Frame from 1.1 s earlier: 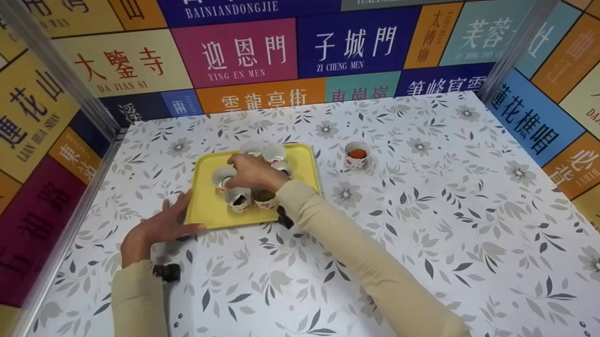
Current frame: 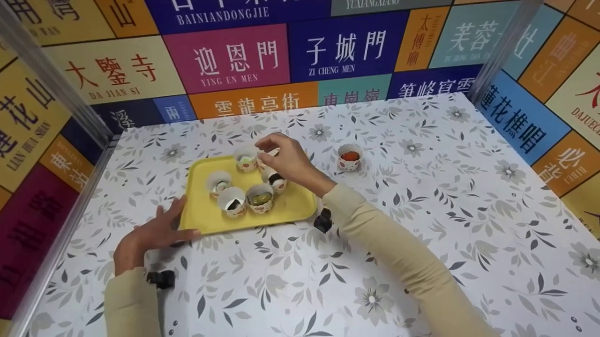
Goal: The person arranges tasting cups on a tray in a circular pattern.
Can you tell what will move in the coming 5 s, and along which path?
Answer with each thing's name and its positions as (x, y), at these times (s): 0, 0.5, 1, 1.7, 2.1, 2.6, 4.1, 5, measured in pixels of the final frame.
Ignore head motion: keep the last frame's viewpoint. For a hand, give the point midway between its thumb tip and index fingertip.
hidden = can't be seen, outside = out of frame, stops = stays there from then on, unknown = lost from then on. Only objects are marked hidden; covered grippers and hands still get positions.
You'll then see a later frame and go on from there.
paper cup with red-orange contents: (350, 157) (350, 157) (350, 157) (350, 157) (350, 157) (350, 157) (336, 159) (308, 160)
right hand: (263, 147) (293, 147) (325, 146) (352, 144) (353, 145) (353, 148) (341, 152) (311, 154)

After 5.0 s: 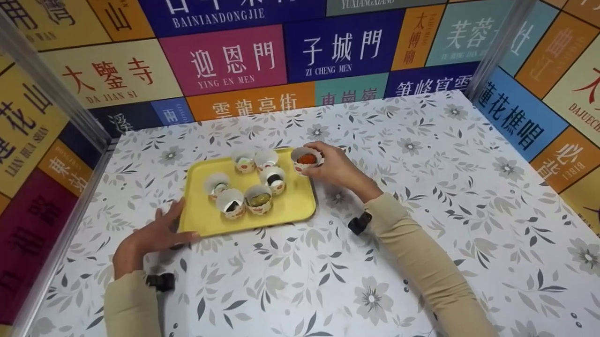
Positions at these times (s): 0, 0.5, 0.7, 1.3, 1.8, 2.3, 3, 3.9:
paper cup with red-orange contents: (306, 160) (270, 158) (259, 156) (236, 153) (224, 155) (213, 156) (215, 156) (220, 166)
right hand: (308, 155) (272, 152) (262, 151) (244, 149) (230, 151) (219, 152) (221, 151) (232, 167)

